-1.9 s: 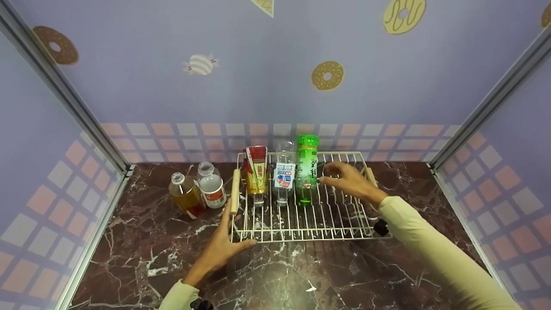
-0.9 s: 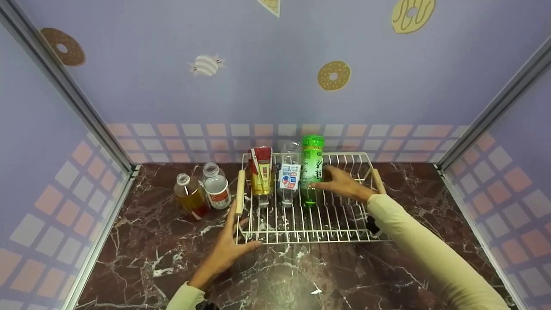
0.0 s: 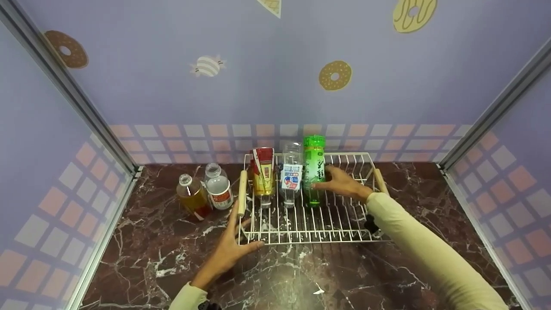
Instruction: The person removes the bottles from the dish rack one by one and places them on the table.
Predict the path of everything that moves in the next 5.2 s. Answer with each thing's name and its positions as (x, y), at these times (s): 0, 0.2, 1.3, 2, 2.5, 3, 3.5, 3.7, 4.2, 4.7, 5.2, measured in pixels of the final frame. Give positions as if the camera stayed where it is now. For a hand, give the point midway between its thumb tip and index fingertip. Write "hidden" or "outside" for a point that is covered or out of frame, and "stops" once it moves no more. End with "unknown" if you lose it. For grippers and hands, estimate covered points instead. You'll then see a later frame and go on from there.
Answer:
green plastic tea bottle: (314, 169) (318, 165) (335, 169) (340, 173) (336, 178) (326, 188) (321, 199) (319, 204) (318, 218) (317, 229) (318, 236)
right hand: (316, 172) (317, 172) (335, 178) (342, 184) (342, 185) (338, 194) (337, 204) (338, 208) (335, 217) (334, 223) (335, 229)

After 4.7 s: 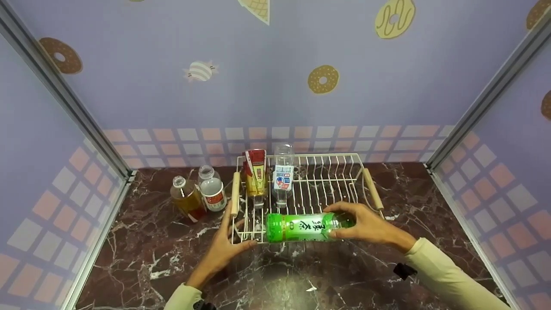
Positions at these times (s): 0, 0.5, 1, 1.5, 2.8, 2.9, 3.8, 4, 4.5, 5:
green plastic tea bottle: (308, 226) (309, 234) (309, 239) (307, 244) (307, 264) (307, 265) (301, 272) (298, 271) (277, 260) (254, 252)
left hand: (240, 217) (238, 217) (239, 220) (251, 228) (295, 262) (296, 263) (301, 270) (297, 267) (273, 256) (253, 249)
right hand: (324, 221) (325, 226) (325, 231) (324, 236) (318, 256) (318, 257) (310, 266) (313, 261) (317, 247) (315, 245)

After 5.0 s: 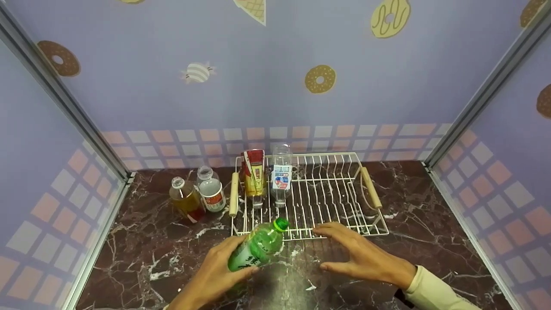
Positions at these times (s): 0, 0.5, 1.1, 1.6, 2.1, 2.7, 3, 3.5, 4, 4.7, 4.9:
green plastic tea bottle: (253, 251) (227, 245) (203, 237) (188, 235) (179, 231) (178, 225) stops
left hand: (252, 248) (227, 241) (202, 232) (187, 228) (177, 225) (174, 220) (173, 221) (174, 235) (191, 236) (223, 231) (227, 227)
right hand: (314, 244) (314, 244) (315, 244) (317, 243) (318, 239) (320, 238) (320, 238) (322, 238) (325, 234) stops

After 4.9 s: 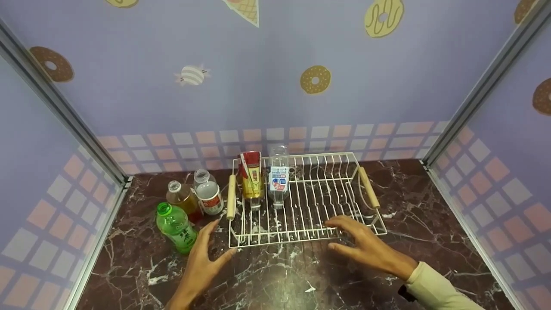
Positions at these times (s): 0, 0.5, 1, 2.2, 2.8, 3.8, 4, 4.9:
left hand: (224, 230) (234, 226) (237, 221) stops
right hand: (324, 231) (323, 230) (323, 229) (310, 196) (302, 173) (289, 176) (286, 178) (281, 176)

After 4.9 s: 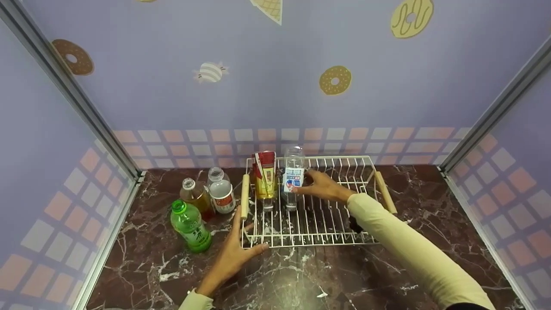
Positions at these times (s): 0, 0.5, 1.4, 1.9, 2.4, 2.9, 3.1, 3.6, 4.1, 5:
clear water bottle with blue and white label: (294, 178) (293, 177) (314, 180) (329, 191) (338, 196) (335, 204) (332, 207) (328, 217) (328, 228) (325, 245)
right hand: (295, 178) (295, 178) (318, 183) (335, 195) (347, 201) (346, 209) (345, 211) (343, 215) (341, 221) (339, 232)

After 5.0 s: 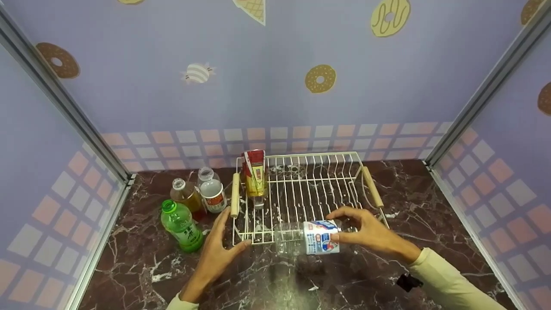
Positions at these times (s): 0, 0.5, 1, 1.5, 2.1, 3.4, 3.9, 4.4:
clear water bottle with blue and white label: (313, 238) (312, 241) (310, 245) (309, 250) (309, 260) (300, 271) (294, 269) (273, 265)
left hand: (237, 220) (246, 222) (261, 232) (284, 249) (295, 257) (300, 272) (290, 270) (273, 264)
right hand: (327, 225) (326, 227) (323, 229) (321, 233) (319, 241) (305, 265) (308, 253) (313, 248)

